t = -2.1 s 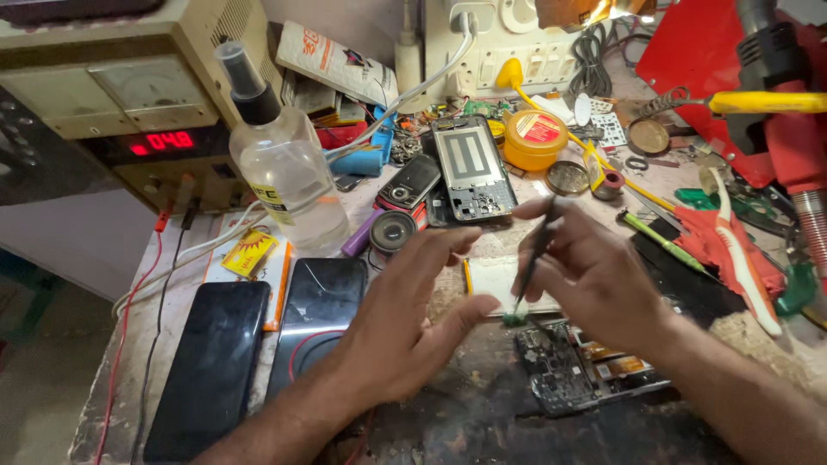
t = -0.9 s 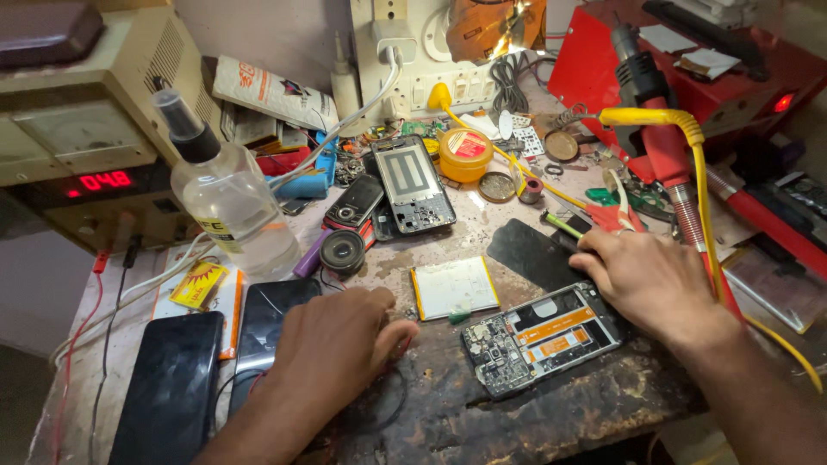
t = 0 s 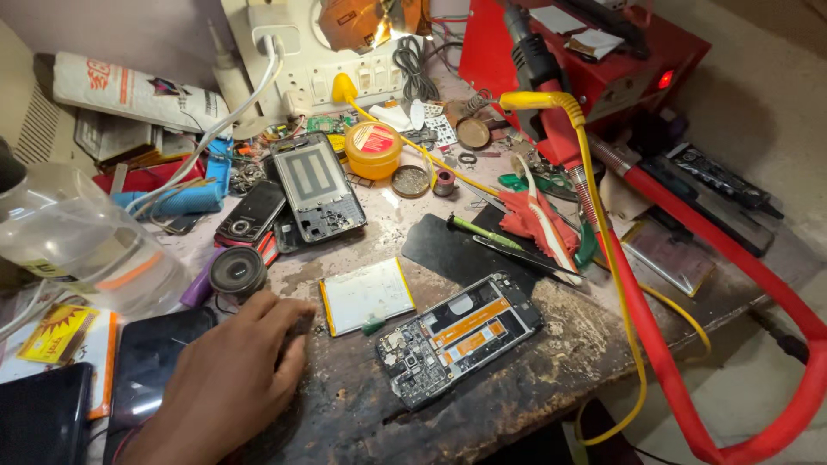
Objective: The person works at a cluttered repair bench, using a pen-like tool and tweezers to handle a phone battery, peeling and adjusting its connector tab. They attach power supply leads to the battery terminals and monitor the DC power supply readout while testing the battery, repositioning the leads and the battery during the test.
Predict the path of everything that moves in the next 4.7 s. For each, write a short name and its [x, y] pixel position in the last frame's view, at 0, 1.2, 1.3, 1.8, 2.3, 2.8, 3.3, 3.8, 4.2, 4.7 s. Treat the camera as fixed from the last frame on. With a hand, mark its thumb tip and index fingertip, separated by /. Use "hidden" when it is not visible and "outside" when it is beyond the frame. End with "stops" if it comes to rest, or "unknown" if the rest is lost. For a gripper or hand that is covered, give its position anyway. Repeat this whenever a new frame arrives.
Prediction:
Oppo phone battery with yellow edges: [367, 296] [375, 268] [409, 305] [394, 284] [351, 281] [384, 291] [393, 300] [394, 304] [392, 303] [373, 310]
opened phone with orange flex cables: [459, 340] [487, 305] [509, 299] stops
left hand: [309, 349]/[309, 314] [344, 291]/[339, 271] [352, 304]/[350, 287] [362, 304]/[370, 256] [371, 304]/[343, 274] [350, 287]/[364, 263] [355, 299]/[369, 275] [356, 301]/[368, 281] [356, 299]/[368, 282] [371, 322]/[372, 301]

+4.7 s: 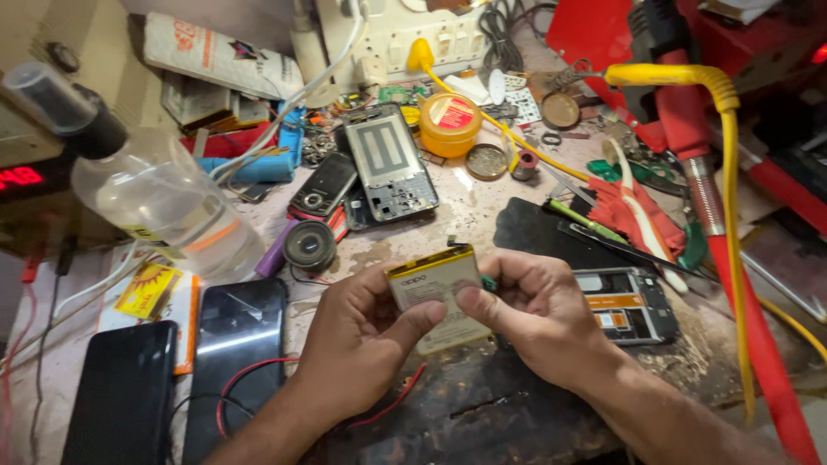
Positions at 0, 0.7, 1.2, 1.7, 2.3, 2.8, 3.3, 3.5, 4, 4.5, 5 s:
Oppo phone battery with yellow edges: [441, 300] [455, 296] [444, 283] [439, 275] [442, 276] [462, 289] [461, 299] [468, 303] [469, 292] [459, 259] [460, 263]
left hand: [438, 312]/[439, 290] [447, 330]/[439, 299] [446, 321]/[444, 286] [441, 308]/[441, 269] [430, 305]/[441, 259] [450, 317]/[459, 281] [451, 320]/[430, 320] [453, 328]/[442, 318] [463, 327]/[445, 312] [456, 311]/[464, 308] [454, 316]/[468, 311]
right hand: [468, 295]/[459, 294] [455, 301]/[449, 274] [467, 283]/[453, 268] [484, 264]/[471, 263] [495, 266]/[478, 245] [490, 270]/[474, 259] [474, 306]/[465, 289] [473, 318]/[480, 306] [477, 301]/[471, 282] [485, 278]/[465, 266] [487, 279]/[463, 270]

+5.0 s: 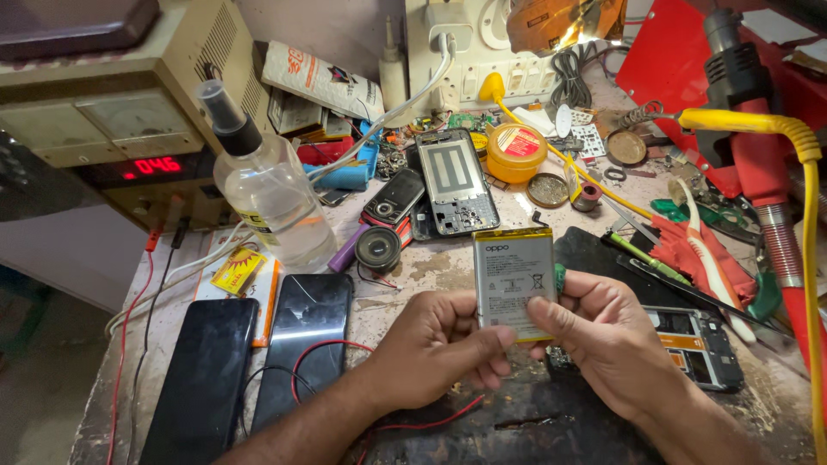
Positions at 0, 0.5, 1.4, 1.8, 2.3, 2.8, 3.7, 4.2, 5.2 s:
Oppo phone battery with yellow edges: [516, 285] [529, 274] [523, 278] [510, 291] [494, 317] [497, 313] [489, 348] [487, 347] [487, 341]
left hand: [506, 335]/[519, 333] [474, 297]/[494, 299] [481, 300]/[488, 308] [471, 283]/[476, 280] [477, 294]/[482, 282] [494, 316]/[497, 276] [498, 337]/[507, 324] [498, 339]/[499, 318] [497, 329]/[491, 310]
right hand: [541, 304]/[517, 293] [546, 294]/[522, 283] [537, 301]/[519, 285] [527, 313]/[509, 291] [517, 339]/[495, 310] [518, 331]/[498, 308] [508, 307]/[512, 290] [498, 301]/[511, 295] [496, 295]/[508, 286]

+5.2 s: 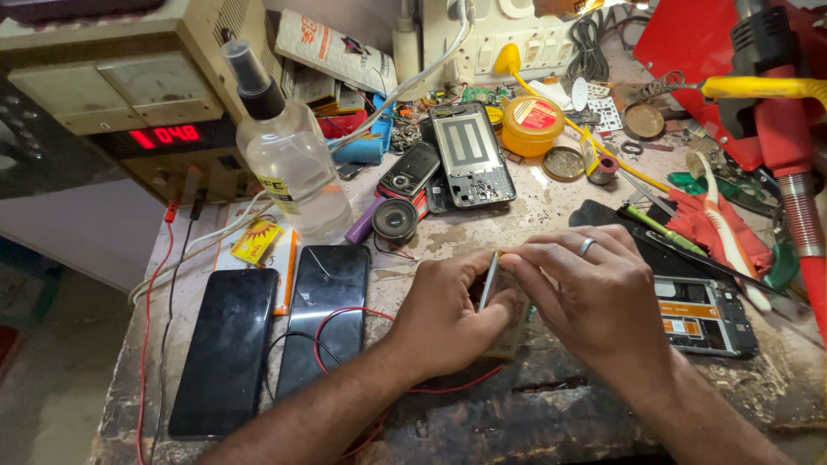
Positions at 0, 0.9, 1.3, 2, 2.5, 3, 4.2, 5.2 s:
Oppo phone battery with yellow edges: [503, 309] [498, 299] [502, 302] [491, 309] [493, 321] [490, 329] [485, 331] [494, 322]
black metal tweezers: [713, 265] [713, 265] [713, 265] [713, 210] [638, 308] [671, 358] [681, 361] [634, 351]
left hand: [513, 297]/[506, 280] [517, 302]/[519, 274] [508, 290]/[513, 271] [514, 288]/[512, 265] [513, 295]/[507, 260] [511, 298]/[501, 244] [510, 304]/[513, 244] [518, 296]/[510, 238]
right hand: [513, 264]/[524, 255] [513, 269]/[527, 258] [566, 234]/[570, 221] [707, 226]/[719, 188] [628, 308]/[695, 296] [612, 335]/[654, 318] [598, 344]/[647, 331] [574, 333]/[602, 325]

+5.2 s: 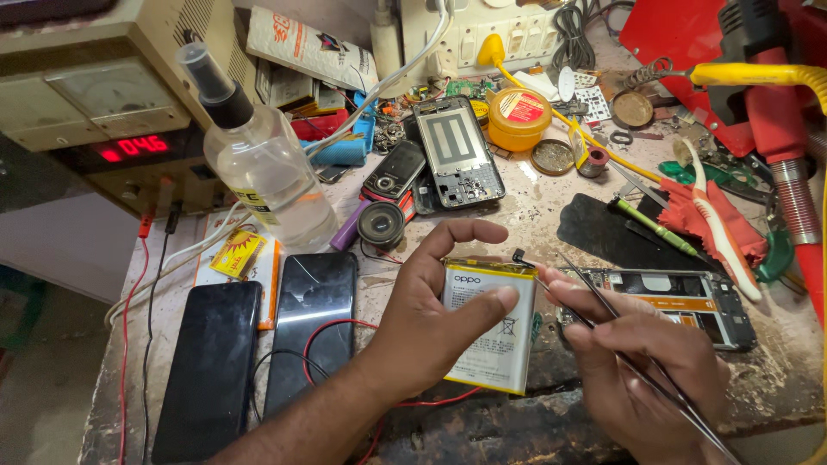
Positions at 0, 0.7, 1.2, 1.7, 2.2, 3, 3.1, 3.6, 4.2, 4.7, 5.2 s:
Oppo phone battery with yellow edges: [487, 325] [494, 345] [493, 318] [495, 317] [490, 284] [498, 311] [498, 313] [503, 314] [502, 326] [500, 337] [492, 325]
black metal tweezers: [633, 355] [575, 340] [655, 372] [715, 312] [562, 261] [644, 205] [629, 236] [578, 323] [528, 346] [540, 329] [608, 260]
small yellow tape strip: hidden hidden hidden hidden [495, 261] [508, 217] stops
left hand: [511, 298]/[501, 238] [517, 312]/[518, 276] [506, 287]/[500, 253] [516, 296]/[495, 258] [509, 288]/[482, 248] [515, 284]/[513, 262] [510, 282]/[513, 260] [519, 320]/[510, 309] [519, 312]/[510, 305] [511, 297]/[512, 301] [495, 268]/[491, 292]
right hand: [571, 333]/[598, 324] [562, 372]/[553, 352] [590, 329]/[618, 318] [639, 275]/[618, 263] [538, 272]/[548, 272] [617, 167]/[605, 176] [683, 177]/[646, 189] [547, 315]/[542, 291] [540, 309]/[546, 293] [541, 334]/[539, 283] [546, 287]/[534, 262]

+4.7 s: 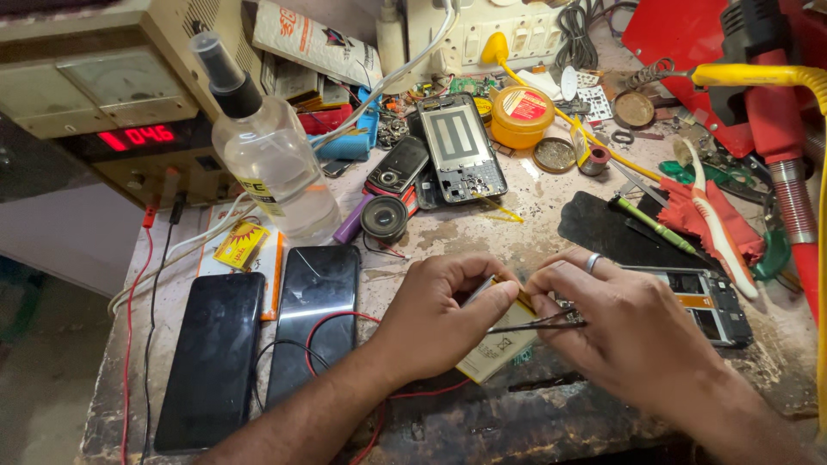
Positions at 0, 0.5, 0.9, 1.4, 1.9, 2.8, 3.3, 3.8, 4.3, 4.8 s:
Oppo phone battery with yellow edges: [500, 332] [492, 320] [497, 327] [501, 302] [514, 295] [518, 272] [499, 299] [500, 296] [505, 318] [512, 333]
black metal tweezers: [540, 324] [609, 256] [562, 264] [609, 226] [616, 232] [633, 242] [618, 232] [619, 229] [611, 242] [713, 318]
left hand: [511, 292]/[512, 296] [496, 264]/[491, 287] [501, 276]/[488, 304] [493, 257]/[498, 276] [499, 265]/[506, 264] [511, 284]/[511, 254] [489, 259]/[489, 277] [479, 245]/[492, 275] [514, 286]/[522, 268] [524, 308]/[518, 232]
right hand: [541, 329]/[539, 279] [546, 283]/[535, 259] [532, 291]/[525, 296] [563, 243]/[540, 259] [568, 266]/[549, 263] [564, 259]/[550, 247] [543, 258]/[531, 266] [545, 257]/[537, 264] [559, 271]/[555, 280] [688, 297]/[654, 287]

